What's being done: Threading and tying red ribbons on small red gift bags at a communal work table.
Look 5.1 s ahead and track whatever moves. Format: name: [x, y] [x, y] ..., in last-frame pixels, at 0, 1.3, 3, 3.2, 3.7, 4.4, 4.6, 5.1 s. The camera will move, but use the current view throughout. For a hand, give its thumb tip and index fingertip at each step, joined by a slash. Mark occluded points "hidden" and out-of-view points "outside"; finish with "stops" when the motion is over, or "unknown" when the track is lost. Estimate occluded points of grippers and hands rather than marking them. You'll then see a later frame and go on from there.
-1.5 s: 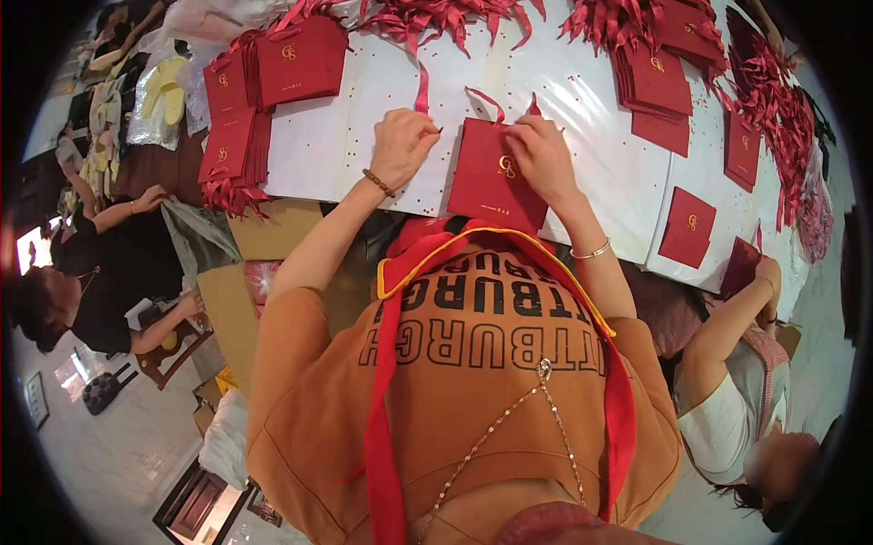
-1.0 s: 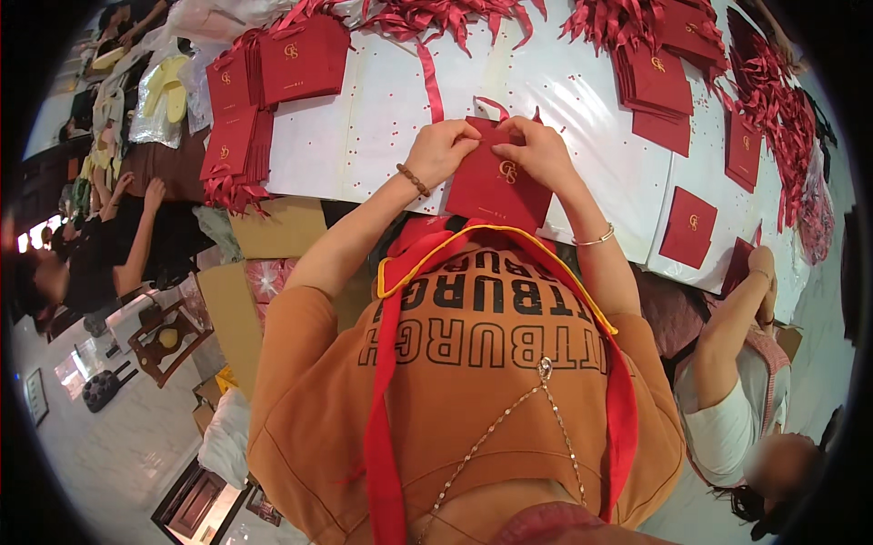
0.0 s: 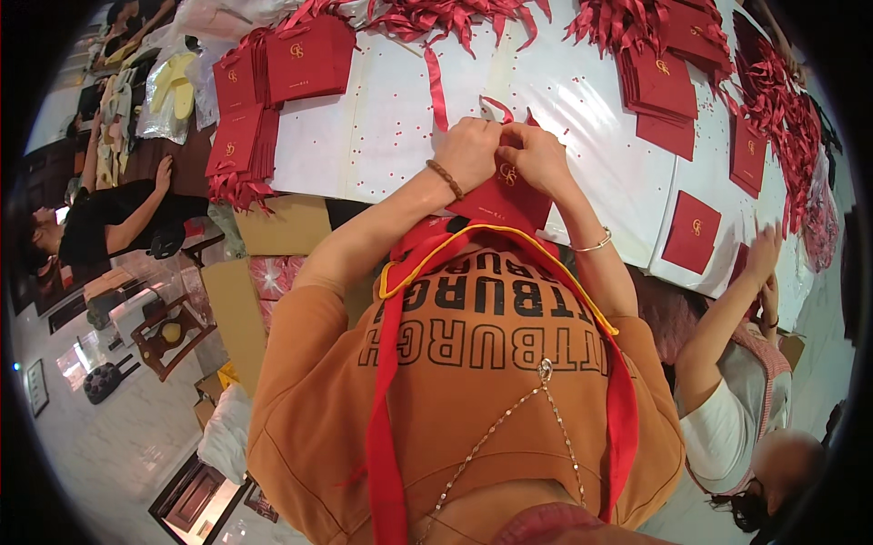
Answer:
red gift bag with gold logo: [502, 193] [494, 184] [501, 187] [503, 188] [504, 192] [486, 185] [489, 188] [469, 188]
red satin ribbon: [436, 90] [472, 141] [435, 149] [435, 150] [432, 151] [448, 152] [472, 119] [451, 168]
left hand: [492, 139]/[491, 136] [487, 86]/[477, 89] [508, 151]/[508, 149] [507, 150]/[507, 148] [506, 153]/[507, 147] [510, 145]/[511, 134] [499, 151]/[490, 141] [483, 148]/[479, 151]
right hand: [501, 151]/[500, 133] [495, 150]/[500, 140] [521, 162]/[527, 147] [521, 161]/[524, 145] [519, 160]/[521, 146] [520, 160]/[519, 143] [514, 162]/[514, 144] [494, 162]/[491, 148]

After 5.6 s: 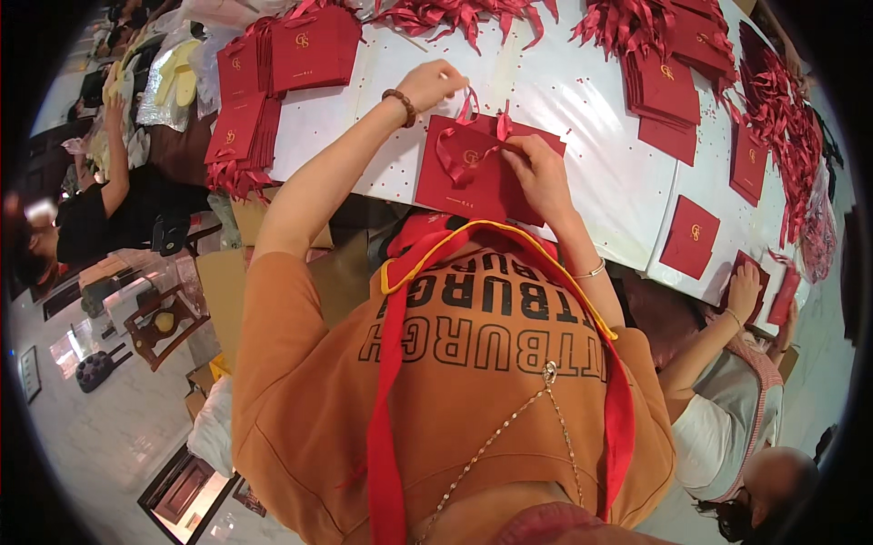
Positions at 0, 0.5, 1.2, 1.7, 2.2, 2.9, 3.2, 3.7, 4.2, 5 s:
red gift bag with gold logo: [467, 169] [467, 172] [468, 169] [476, 155] [345, 153] [337, 147] stops
red gift bag with gold logo: hidden hidden hidden hidden [502, 167] [507, 168] [504, 169] [500, 171] [507, 184] [506, 183]
red satin ribbon: [454, 158] [458, 164] [490, 126] [497, 116] [345, 106] [346, 99] stops
red satin ribbon: hidden hidden hidden hidden hidden hidden [458, 52] [438, 97] stops
left hand: [467, 83]/[459, 84] [503, 111]/[494, 116] [450, 38]/[451, 45] [474, 116]/[471, 109] [322, 127]/[307, 119] [468, 50]/[473, 44] [455, 97]/[451, 94] [474, 141]/[471, 139] [498, 142]/[497, 136] [494, 138]/[493, 133]
right hand: [508, 154]/[509, 143] [505, 153]/[506, 142] [502, 157]/[516, 125] [517, 128]/[525, 119] [518, 137]/[517, 126] [527, 152]/[525, 143] [515, 136]/[524, 118] [501, 149]/[513, 127] stops

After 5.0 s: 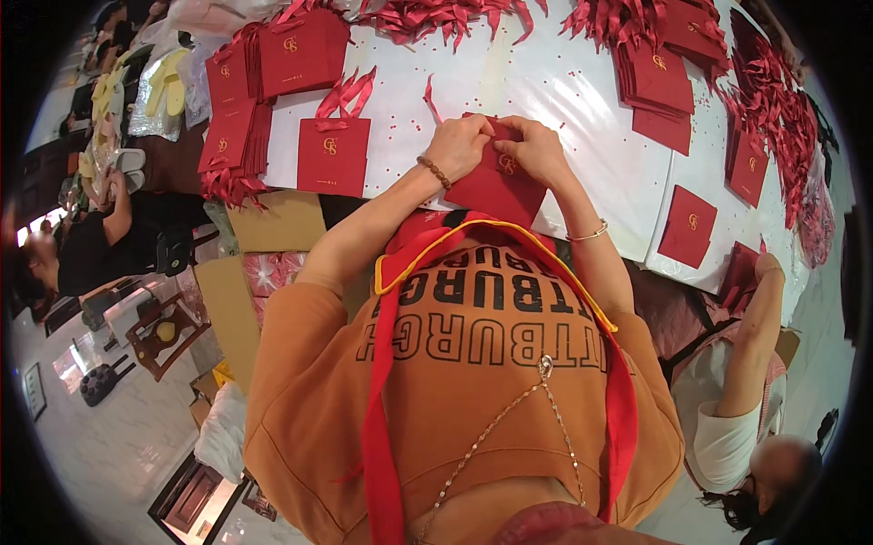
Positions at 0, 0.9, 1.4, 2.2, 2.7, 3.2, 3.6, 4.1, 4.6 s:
red satin ribbon: [432, 102] [434, 102] [432, 100] [432, 89] [449, 158] [448, 151] [445, 154] [499, 117] [501, 115]
left hand: [486, 135]/[485, 130] [489, 138]/[491, 132] [488, 133]/[491, 131] [483, 137]/[475, 125] [485, 140]/[466, 140] [439, 61]/[427, 70] [421, 98]/[409, 98] [494, 116]/[498, 115] [494, 116]/[498, 104]
right hand: [496, 144]/[499, 126] [494, 147]/[495, 129] [498, 143]/[497, 128] [495, 146]/[499, 133] [489, 156]/[494, 145] [498, 146]/[503, 137] [496, 144]/[503, 132] [496, 148]/[502, 135] [528, 155]/[534, 140]

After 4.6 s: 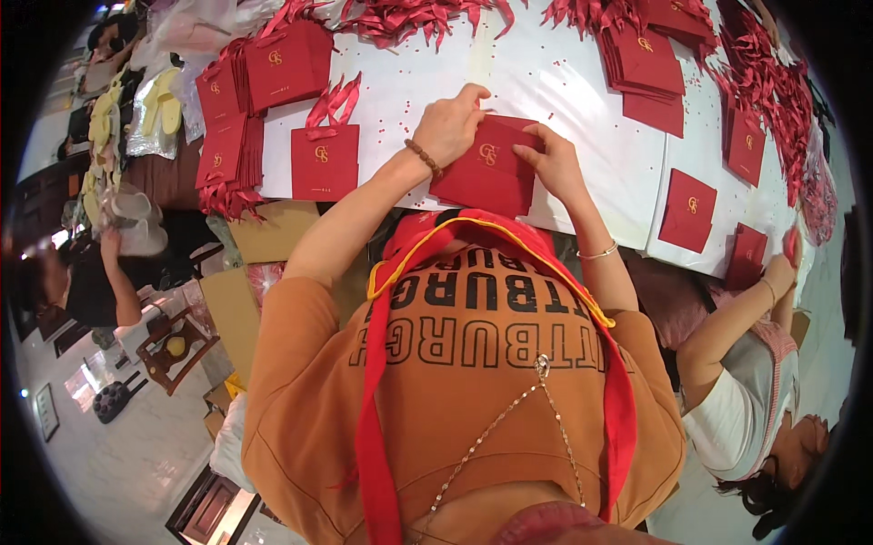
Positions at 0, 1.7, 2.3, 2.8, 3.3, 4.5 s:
red gift bag with gold logo: [488, 163] [487, 174] [484, 176] [474, 174] [460, 174] [455, 172]
red satin ribbon: [487, 110] [428, 143] [423, 149] [420, 149] [430, 179] [459, 147]
left hand: [479, 112]/[483, 100] [491, 140]/[499, 121] [487, 136]/[492, 114] [491, 144]/[488, 128] [480, 139]/[466, 136] [452, 58]/[449, 64]
right hand: [517, 149]/[523, 134] [507, 152]/[504, 132] [501, 149]/[499, 129] [500, 151]/[505, 137] [488, 155]/[488, 141] [479, 163]/[482, 143]

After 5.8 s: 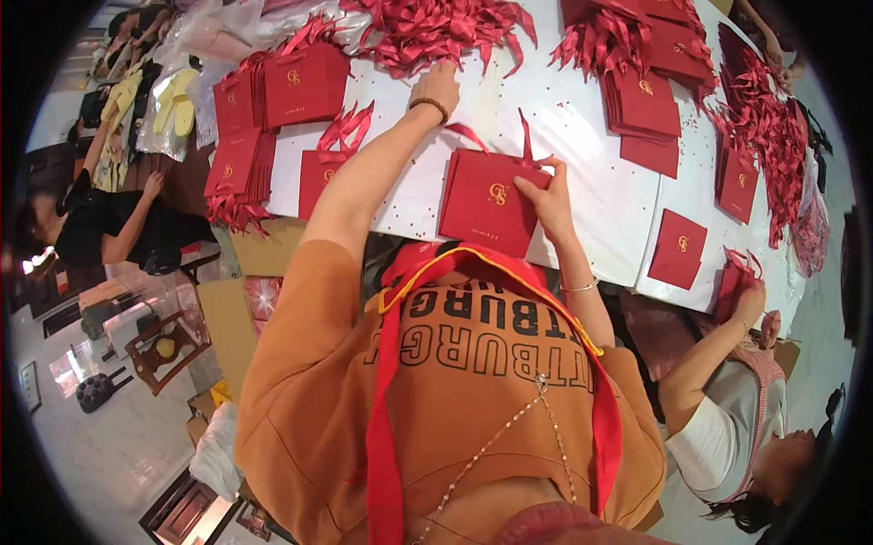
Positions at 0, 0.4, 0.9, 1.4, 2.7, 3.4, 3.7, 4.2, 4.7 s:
red gift bag with gold logo: [492, 199] [491, 199] [489, 202] [490, 207] [491, 211] [489, 213] [487, 215] [482, 215] [481, 210]
red satin ribbon: [468, 134] [468, 139] [468, 151] [473, 154] [500, 139] [497, 139] [498, 136] [544, 154] [541, 152]
red satin ribbon: hidden [432, 92] [452, 109] [446, 131] [444, 124] [444, 124] [443, 121] [442, 182] [456, 168]
left hand: [452, 82]/[451, 72] [438, 127]/[445, 123] [440, 155]/[447, 147] [460, 173]/[462, 168] [475, 169]/[477, 167] [477, 168]/[478, 166] [484, 166]/[481, 159] [472, 163]/[466, 165] [494, 133]/[485, 135]
right hand: [518, 180]/[537, 165] [522, 173]/[539, 162] [495, 172]/[496, 159] [494, 179]/[492, 162] [487, 182]/[490, 162] [485, 181]/[486, 161] [488, 178]/[491, 163] [483, 186]/[484, 176] [482, 185]/[484, 172]

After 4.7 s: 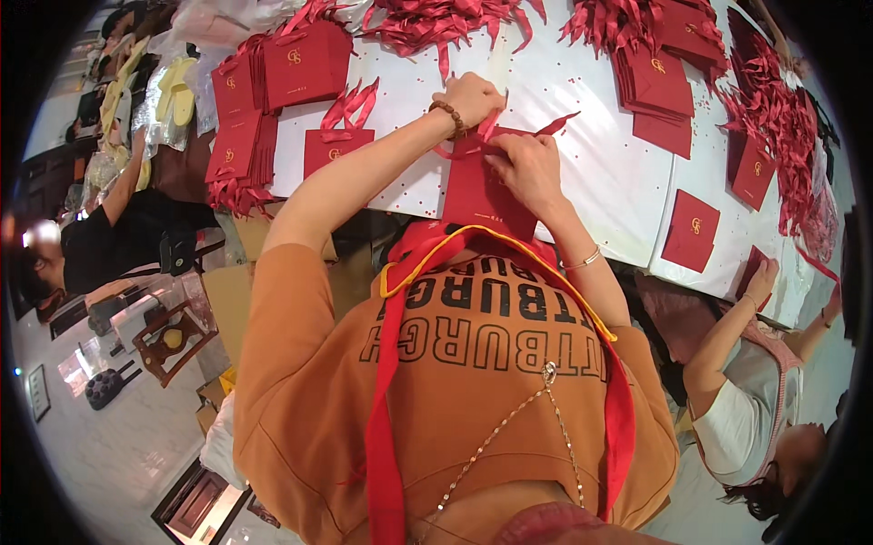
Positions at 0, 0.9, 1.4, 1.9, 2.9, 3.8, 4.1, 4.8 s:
red gift bag with gold logo: [491, 187] [495, 187] [495, 182] [497, 191] [490, 191] [480, 181] [491, 188] [470, 179]
red satin ribbon: [552, 127] [556, 127] [542, 122] [531, 120] [533, 117] [533, 114] [526, 117] [508, 108]
red satin ribbon: [464, 144] [500, 100] [503, 96] [493, 110] [494, 107] [491, 105] [495, 100] [462, 172]
left hand: [503, 107]/[493, 110] [494, 127]/[501, 126] [500, 129]/[501, 125] [510, 153]/[509, 152] [512, 154]/[511, 150] [517, 151]/[518, 146] [509, 144]/[508, 134] [504, 136]/[500, 139]
right hand: [492, 160]/[493, 148] [498, 156]/[505, 141] [529, 168]/[537, 156] [524, 166]/[530, 149] [524, 164]/[523, 151] [521, 163]/[521, 147] [518, 165]/[523, 152] [506, 161]/[509, 148]

